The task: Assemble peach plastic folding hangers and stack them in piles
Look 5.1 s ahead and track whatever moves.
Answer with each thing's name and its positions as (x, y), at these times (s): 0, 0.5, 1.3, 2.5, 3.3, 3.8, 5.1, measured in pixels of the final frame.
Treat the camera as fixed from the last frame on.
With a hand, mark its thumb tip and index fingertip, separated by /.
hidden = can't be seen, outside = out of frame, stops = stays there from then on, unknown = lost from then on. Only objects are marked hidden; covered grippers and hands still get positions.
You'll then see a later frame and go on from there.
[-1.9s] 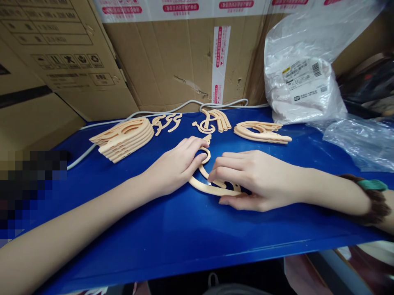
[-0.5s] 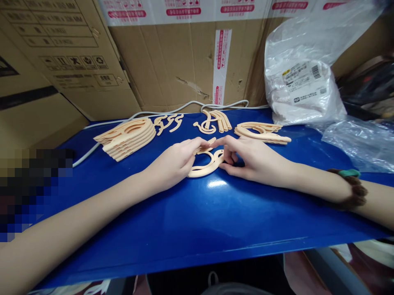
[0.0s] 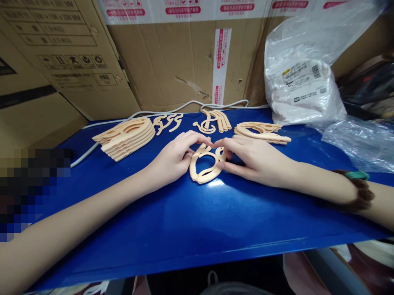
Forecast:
peach folding hanger: (206, 166) (218, 166) (220, 152) (262, 116) (263, 119) stops
left hand: (197, 153)/(211, 148) (216, 175)/(214, 141) (204, 169)/(220, 165) (195, 141)/(199, 131) (199, 143)/(203, 136) (199, 144)/(203, 138) (201, 144)/(205, 140)
right hand: (219, 165)/(213, 151) (218, 182)/(206, 154) (221, 154)/(220, 138) (263, 132)/(250, 98) unknown

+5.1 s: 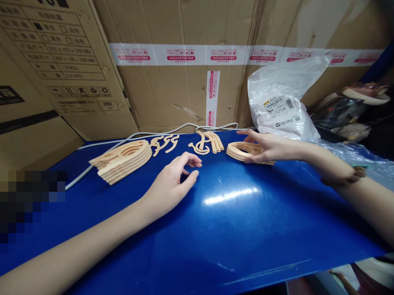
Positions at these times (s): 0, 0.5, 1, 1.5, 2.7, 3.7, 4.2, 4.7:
curved peach hanger arm: (212, 142) (212, 142) (212, 142) (212, 141) (201, 187) (205, 193) (200, 198) (200, 198)
curved peach hanger arm: (215, 141) (215, 141) (215, 141) (216, 140) (207, 190) (209, 205) (205, 208) (205, 208)
peach hanger hook: (202, 141) (202, 141) (202, 141) (202, 141) (202, 141) (210, 154) (217, 156) (224, 170)
left hand: (197, 171)/(201, 166) (197, 171)/(200, 166) (197, 173)/(200, 167) (199, 179)/(199, 167) (203, 179)/(207, 166) (210, 192)/(212, 180) (200, 175)/(198, 164) (186, 162)/(175, 149)
right hand: (245, 161)/(235, 135) (244, 159)/(235, 134) (241, 156)/(234, 132) (215, 175)/(212, 150) (213, 269)/(195, 239) (216, 169)/(212, 168) (220, 169)/(223, 172) (230, 196)/(236, 200)

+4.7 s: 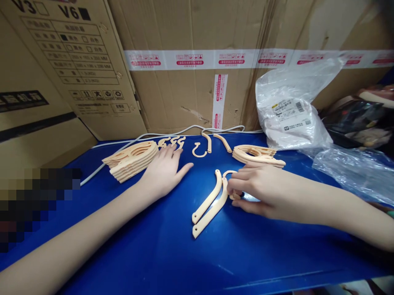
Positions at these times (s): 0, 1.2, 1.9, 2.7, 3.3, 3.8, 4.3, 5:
peach hanger hook: (230, 173) (227, 175) (227, 176) (229, 181) (231, 182) stops
small peach plastic clip: (180, 143) (182, 148) (191, 164) (201, 168) (201, 168) (201, 168) (201, 166) (200, 164)
small peach plastic clip: (172, 142) (174, 147) (181, 170) (190, 173) (187, 175) (190, 167) (201, 178) (204, 147)
small peach plastic clip: (163, 144) (165, 150) hidden hidden hidden hidden (176, 161) (176, 161)
left hand: (193, 164)/(182, 150) (192, 167)/(184, 152) (190, 167)/(186, 158) (179, 169)/(195, 168) (182, 164)/(193, 163) (194, 159)/(191, 170) (204, 166)/(214, 164) (201, 175)/(204, 169)
right hand: (236, 200)/(243, 203) (229, 200)/(236, 202) (229, 201)/(234, 203) (228, 192)/(229, 188) (230, 189)/(226, 187) (231, 189)/(228, 188) (217, 206)/(204, 204) (205, 156)/(204, 156)

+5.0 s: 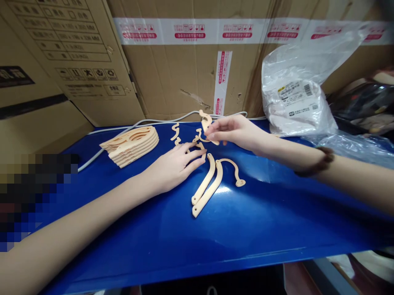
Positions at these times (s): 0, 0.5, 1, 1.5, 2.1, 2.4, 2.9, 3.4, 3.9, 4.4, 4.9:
curved peach hanger arm: (206, 180) (206, 180) (206, 180) (206, 180) (208, 182) (201, 179) (200, 177) (200, 177) (202, 178) (206, 176) (206, 172)
peach hanger hook: (235, 166) (235, 166) (235, 166) (234, 165) (237, 160) (236, 159) (235, 159) (233, 136) (225, 138) (226, 142) (229, 140)
small peach plastic clip: (206, 125) (175, 132) stops
small peach plastic clip: (177, 141) (181, 144) (188, 153) (193, 161) (195, 165) hidden hidden hidden (186, 150) stops
left hand: (202, 158)/(205, 154) (207, 165)/(207, 170) (204, 156)/(202, 164) (205, 160)/(201, 163) (206, 165)/(210, 157) (218, 179)/(212, 171) (216, 177)/(207, 164) (209, 174)/(202, 177) (211, 175)/(207, 172) (212, 176)/(200, 184) (212, 174)/(200, 182)
right hand: (207, 138)/(205, 138) (176, 130)/(174, 131) (189, 131)/(190, 132) (229, 169)/(244, 170) (236, 158)/(242, 163) (234, 159)/(237, 161) (238, 168)/(250, 171) (230, 147)/(239, 153) (221, 150)/(229, 159) (226, 154)/(228, 162) (225, 156)/(228, 151)

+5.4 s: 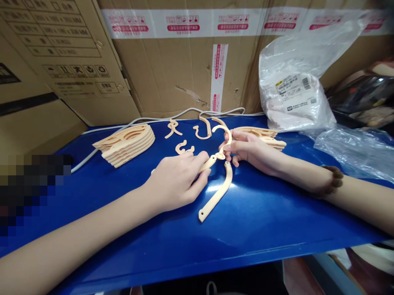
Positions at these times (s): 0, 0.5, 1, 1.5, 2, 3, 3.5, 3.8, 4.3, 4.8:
peach hanger hook: (227, 134) (228, 134) (228, 133) (225, 136) (228, 136) (229, 136) (229, 136) (229, 136) (230, 138) (213, 127)
left hand: (208, 170)/(200, 175) (208, 169)/(204, 171) (209, 166)/(205, 170) (208, 167)/(205, 172) (208, 168)/(206, 171) (202, 170)/(206, 170) (203, 170)/(205, 170) (199, 169)/(205, 169) (199, 170)/(206, 169) (207, 167)/(211, 163)
right hand: (222, 151)/(226, 142) (223, 145)/(227, 145) (222, 150)/(221, 140) (222, 152)/(217, 141) (221, 155)/(220, 144) (221, 154)/(216, 132) (222, 153)/(216, 131) (222, 153)/(215, 131) (220, 154)/(215, 136) (219, 165)/(233, 162)

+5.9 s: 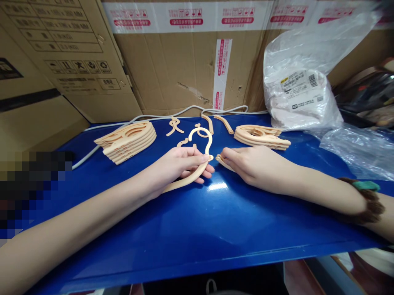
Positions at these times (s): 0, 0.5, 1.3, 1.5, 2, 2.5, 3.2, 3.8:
peach hanger hook: (207, 134) (209, 136) (211, 136) (212, 134) (214, 140) (211, 139) (212, 139) (215, 139)
left hand: (214, 157)/(209, 165) (211, 156)/(210, 161) (213, 156)/(210, 158) (214, 156)/(215, 156) (214, 160)/(216, 161) (214, 165)/(212, 164) (217, 166)/(215, 167) (217, 167)/(219, 168)
right hand: (228, 162)/(233, 168) (228, 162)/(230, 167) (217, 167)/(228, 170) (217, 168)/(223, 168) (218, 169)/(220, 168) (218, 173)/(217, 173) (215, 173)/(224, 179) (218, 170)/(237, 182)

